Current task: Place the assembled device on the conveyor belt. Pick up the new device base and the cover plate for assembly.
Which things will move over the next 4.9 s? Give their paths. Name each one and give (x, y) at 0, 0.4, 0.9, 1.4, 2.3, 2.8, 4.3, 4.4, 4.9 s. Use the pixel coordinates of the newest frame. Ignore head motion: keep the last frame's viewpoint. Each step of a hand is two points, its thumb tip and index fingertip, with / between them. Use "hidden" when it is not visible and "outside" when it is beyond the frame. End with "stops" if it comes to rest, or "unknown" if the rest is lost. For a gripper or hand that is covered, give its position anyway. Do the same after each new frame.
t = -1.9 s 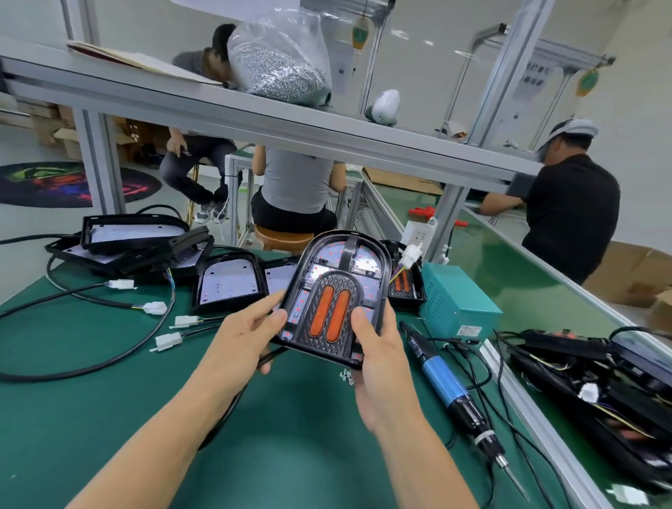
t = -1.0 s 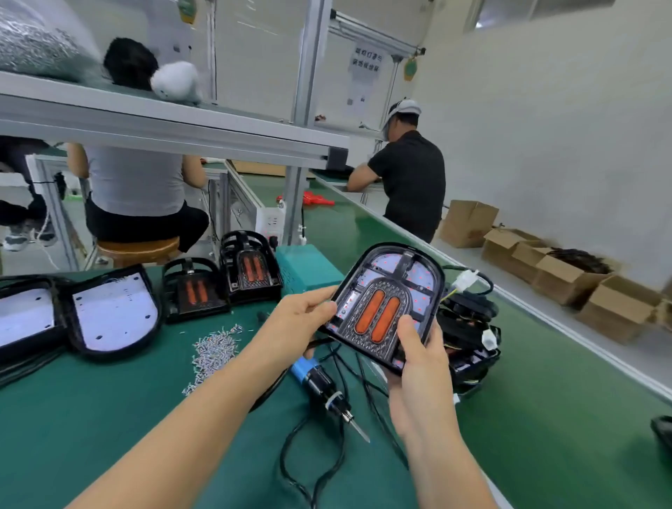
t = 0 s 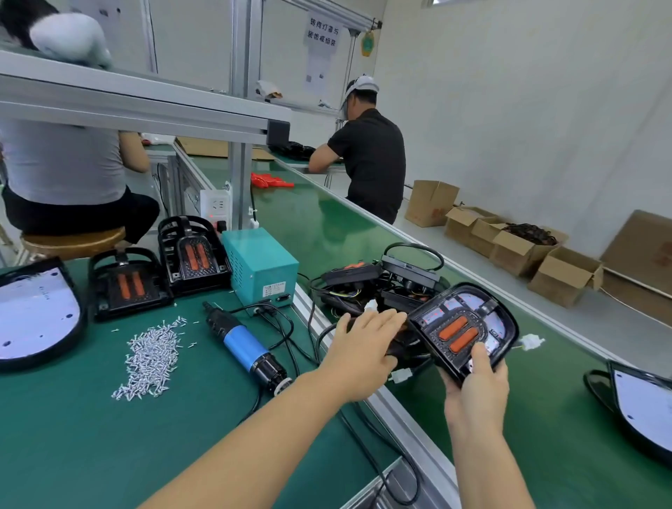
assembled black lamp device with orange strips: (463, 331) (467, 341) (458, 354) (467, 362) (428, 363) (428, 363) hidden hidden hidden
left hand: (391, 349)/(403, 305) (339, 362)/(375, 320) (340, 368)/(382, 352) (364, 376)/(379, 354) (344, 370)/(353, 341) (145, 384)/(175, 331) outside outside outside
right hand: (475, 342)/(481, 333) (481, 352)/(489, 346) (482, 368)/(467, 366) (434, 314)/(455, 309) (325, 286)/(350, 263) (118, 324)/(149, 286) outside outside outside

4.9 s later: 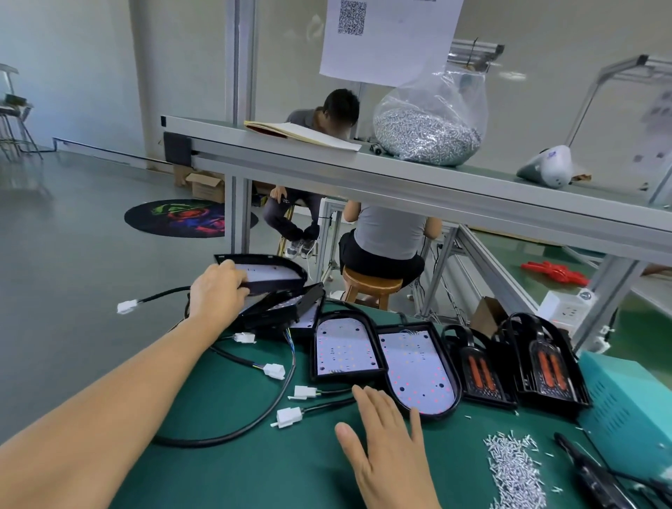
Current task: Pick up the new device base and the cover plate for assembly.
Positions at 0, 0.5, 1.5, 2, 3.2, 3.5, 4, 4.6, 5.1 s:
black device base with white LED board and cable: (262, 273) (346, 309) (408, 505) outside outside outside outside outside outside
black cover plate with two orange strips: (479, 368) (479, 368) (479, 368) (479, 368) (479, 368) (475, 359) (464, 360) outside outside
left hand: (242, 283)/(239, 281) (341, 362)/(342, 371) (374, 419)/(381, 396) (363, 446)/(367, 447) (366, 459)/(369, 433) (369, 460)/(373, 436) (364, 440)/(368, 440) (342, 414)/(367, 427) (366, 447)/(374, 441)
right hand: (340, 415)/(354, 370) (372, 356)/(348, 349) (453, 497)/(428, 470) outside/(440, 487) (491, 407)/(474, 382) (486, 397)/(471, 383) (499, 395)/(499, 387) outside outside

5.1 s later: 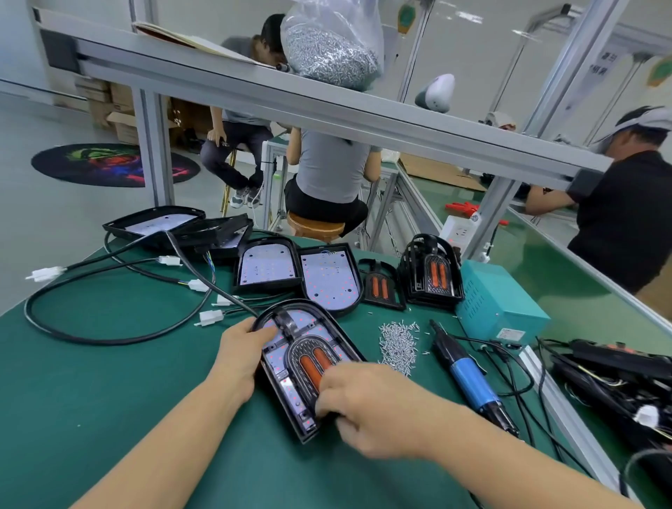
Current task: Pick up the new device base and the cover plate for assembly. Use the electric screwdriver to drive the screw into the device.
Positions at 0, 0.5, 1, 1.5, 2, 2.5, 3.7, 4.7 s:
black device base with white LED board and cable: (308, 364) (308, 375) (316, 380) stops
black cover plate with two orange strips: (311, 364) (311, 377) (326, 387) stops
blue and black electric screwdriver: (472, 383) (472, 383) (472, 383) (505, 377) (495, 368) (492, 366) (394, 247) (401, 268)
left hand: (278, 333)/(283, 326) (264, 341)/(253, 330) (272, 320)/(263, 304) (376, 330)/(387, 336) (369, 326)/(373, 334) (376, 319)/(387, 329) (312, 330)/(321, 325) (319, 336)/(328, 331)
right hand: (339, 414)/(323, 410) (340, 363)/(329, 345) (464, 357)/(475, 343) (461, 395)/(481, 382) (460, 390)/(487, 362) (465, 400)/(477, 376) (445, 241)/(463, 222) (448, 252)/(463, 233)

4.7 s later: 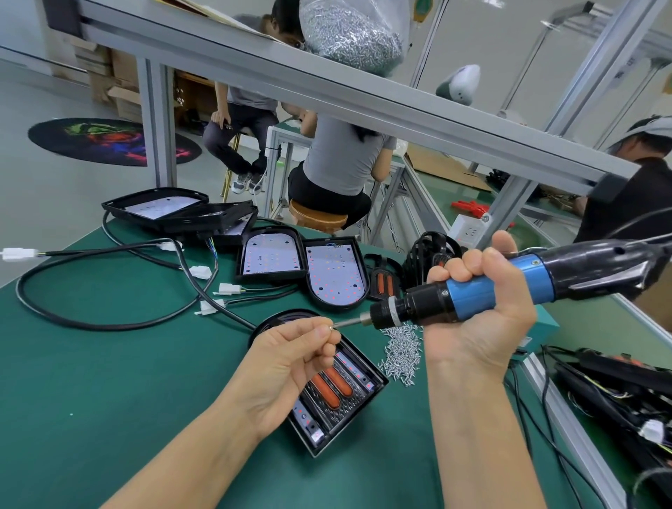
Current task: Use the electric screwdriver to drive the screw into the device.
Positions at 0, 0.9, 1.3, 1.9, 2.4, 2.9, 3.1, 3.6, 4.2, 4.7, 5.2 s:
blue and black electric screwdriver: (500, 287) (487, 302) (470, 303) (449, 303) (433, 287) (411, 284) (407, 283) (382, 267) (380, 267) (380, 271) (542, 308)
small silver screw: (332, 326) (329, 324) (323, 319) (313, 313) (313, 327) (304, 336) (302, 337) (304, 336) (305, 336) hidden hidden
left hand: (329, 334)/(338, 329) (326, 329)/(331, 322) (321, 325)/(325, 317) (310, 318)/(314, 313) (283, 318)/(266, 303) (304, 324)/(284, 329) (303, 324)/(281, 309) (307, 327)/(291, 315) (307, 326)/(288, 313) (307, 324)/(292, 315) (291, 326)/(265, 314)
right hand: (475, 255)/(492, 236) (463, 267)/(483, 257) (453, 270)/(469, 266) (424, 275)/(450, 265) (406, 268)/(432, 254) (386, 267)/(406, 248) (382, 267)/(403, 249) (353, 263)/(369, 233) (349, 262)/(368, 253) (349, 266)/(368, 236) (513, 278)/(546, 266)

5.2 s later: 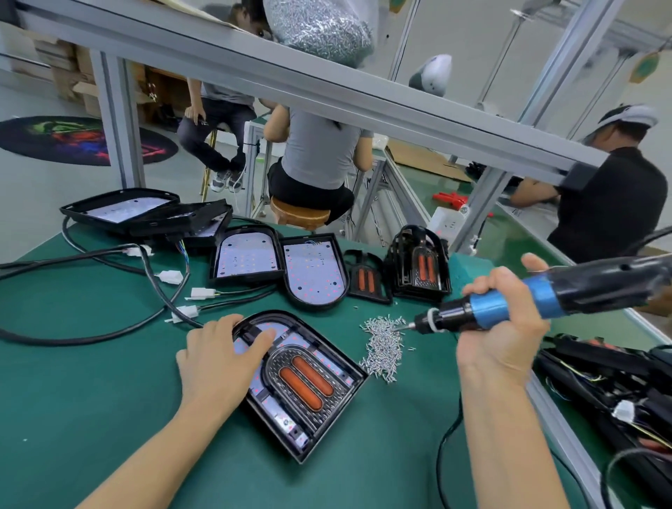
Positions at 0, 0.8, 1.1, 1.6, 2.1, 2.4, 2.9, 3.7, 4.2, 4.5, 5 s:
blue and black electric screwdriver: (514, 301) (530, 334) (530, 335) (541, 336) (542, 326) (492, 315) (482, 312) (445, 333) (477, 337) (538, 345) (529, 345)
small silver screw: hidden hidden hidden hidden hidden (313, 343) (309, 346) (342, 380) hidden hidden hidden
left hand: (267, 329)/(241, 318) (370, 342)/(377, 346) (368, 341)/(379, 345) (377, 345)/(381, 349) (328, 338)/(333, 329) (307, 355)/(310, 343) (309, 358)/(316, 350) (330, 360)/(330, 367) (340, 353)/(341, 360) (365, 325)/(368, 340) (353, 347)/(360, 352)
right hand: (487, 271)/(518, 258) (506, 305)/(536, 291) (506, 306)/(535, 294) (517, 305)/(547, 290) (517, 292)/(545, 277) (470, 283)/(494, 263) (455, 283)/(479, 262) (416, 307)/(443, 294) (451, 310)/(478, 294) (511, 312)/(544, 300) (507, 312)/(536, 301)

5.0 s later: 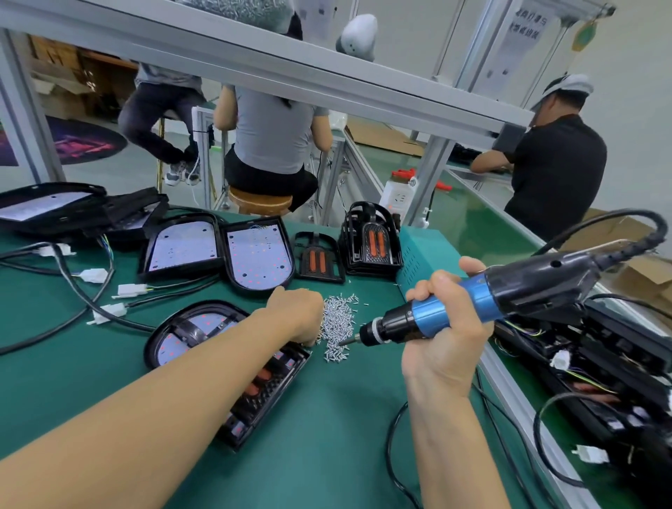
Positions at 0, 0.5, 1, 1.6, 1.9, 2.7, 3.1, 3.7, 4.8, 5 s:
blue and black electric screwdriver: (454, 306) (415, 303) (366, 308) (360, 327) (331, 348) (325, 354) (450, 321) (419, 301) (368, 274) (347, 275)
small silver screw: hidden (229, 361) (205, 374) (209, 408) (207, 434) (201, 436) hidden hidden hidden hidden
small silver screw: hidden hidden hidden hidden hidden hidden hidden hidden (208, 335) (196, 341)
left hand: (301, 330)/(309, 333) (229, 363)/(232, 370) (207, 379)/(209, 378) (203, 377)/(203, 387) (207, 391)/(209, 400) (207, 381)/(207, 392) (306, 297)/(306, 303) (298, 306)/(304, 314) (210, 338)/(213, 340) (197, 339)/(194, 345)
right hand: (431, 276)/(459, 262) (390, 277)/(411, 258) (338, 279)/(359, 253) (326, 303)/(348, 276) (297, 332)/(318, 299) (289, 336)/(312, 315) (420, 292)/(447, 274) (395, 275)/(422, 263) (343, 246)/(362, 229) (321, 246)/(341, 228)

